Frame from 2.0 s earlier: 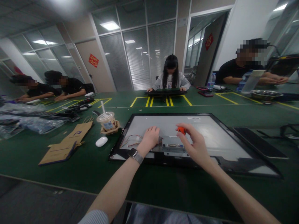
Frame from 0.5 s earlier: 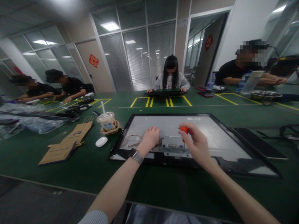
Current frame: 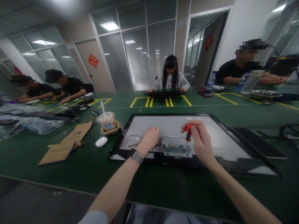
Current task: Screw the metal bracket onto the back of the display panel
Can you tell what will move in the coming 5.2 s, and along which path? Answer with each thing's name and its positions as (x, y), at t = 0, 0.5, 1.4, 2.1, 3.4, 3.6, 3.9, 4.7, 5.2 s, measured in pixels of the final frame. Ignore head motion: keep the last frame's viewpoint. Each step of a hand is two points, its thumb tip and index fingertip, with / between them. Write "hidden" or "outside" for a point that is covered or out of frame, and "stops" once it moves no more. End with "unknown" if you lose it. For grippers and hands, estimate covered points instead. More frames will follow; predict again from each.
orange-handled screwdriver: (188, 136) (189, 135) (193, 134) (197, 137) (187, 134) (190, 133) (187, 133) (189, 133) (191, 134)
right hand: (191, 126)/(186, 125) (192, 124)/(188, 123) (196, 121)/(195, 125) (198, 120)/(200, 132) (183, 115)/(186, 126) (185, 117)/(188, 128) (185, 116)/(185, 127) (186, 117)/(187, 127) (187, 117)/(191, 128)

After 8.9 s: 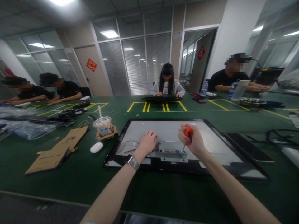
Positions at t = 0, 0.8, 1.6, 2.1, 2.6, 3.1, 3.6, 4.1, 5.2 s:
right hand: (186, 123)/(185, 132) (183, 122)/(182, 133) (183, 123)/(181, 133) (182, 124)/(182, 133) (182, 124)/(178, 135) (181, 125)/(180, 134) (180, 123)/(177, 133) (182, 125)/(182, 133) (186, 124)/(186, 131)

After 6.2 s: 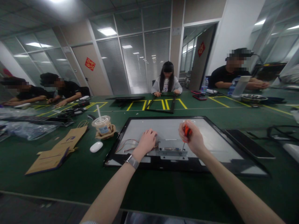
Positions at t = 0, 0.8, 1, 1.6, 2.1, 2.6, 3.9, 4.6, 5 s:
right hand: (185, 121)/(186, 131) (186, 121)/(181, 126) (185, 121)/(182, 126) (184, 121)/(186, 127) (184, 121)/(186, 128) (184, 121)/(186, 127) (184, 121)/(185, 127) (185, 121)/(185, 127) (184, 121)/(184, 129)

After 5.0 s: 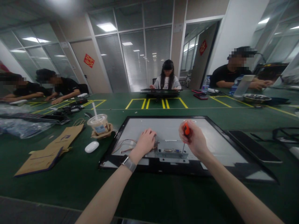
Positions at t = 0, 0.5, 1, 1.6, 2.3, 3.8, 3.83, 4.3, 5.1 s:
orange-handled screwdriver: (186, 135) (185, 135) (182, 139) (184, 137) (181, 139) (180, 139) (180, 139) (179, 140) (181, 138)
left hand: (153, 138)/(156, 136) (153, 138)/(156, 136) (153, 136)/(156, 137) (153, 137)/(155, 138) (152, 137)/(156, 136) (155, 136)/(154, 130) (155, 136)/(154, 130) (159, 134)/(156, 127) (159, 135)/(155, 125)
right hand: (186, 121)/(185, 130) (186, 121)/(183, 124) (179, 124)/(179, 127) (183, 121)/(182, 125) (180, 123)/(176, 126) (174, 125)/(176, 134) (174, 126)/(176, 134) (174, 126)/(178, 134) (178, 125)/(182, 134)

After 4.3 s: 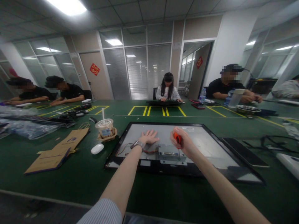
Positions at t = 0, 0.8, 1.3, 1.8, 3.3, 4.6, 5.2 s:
orange-handled screwdriver: (178, 141) (180, 140) (179, 143) (181, 143) (181, 140) (188, 137) (182, 138)
right hand: (174, 130)/(177, 137) (177, 129)/(181, 136) (175, 133)/(176, 140) (177, 130)/(181, 137) (181, 129)/(180, 130) (187, 128)/(189, 132) (182, 127)/(178, 131)

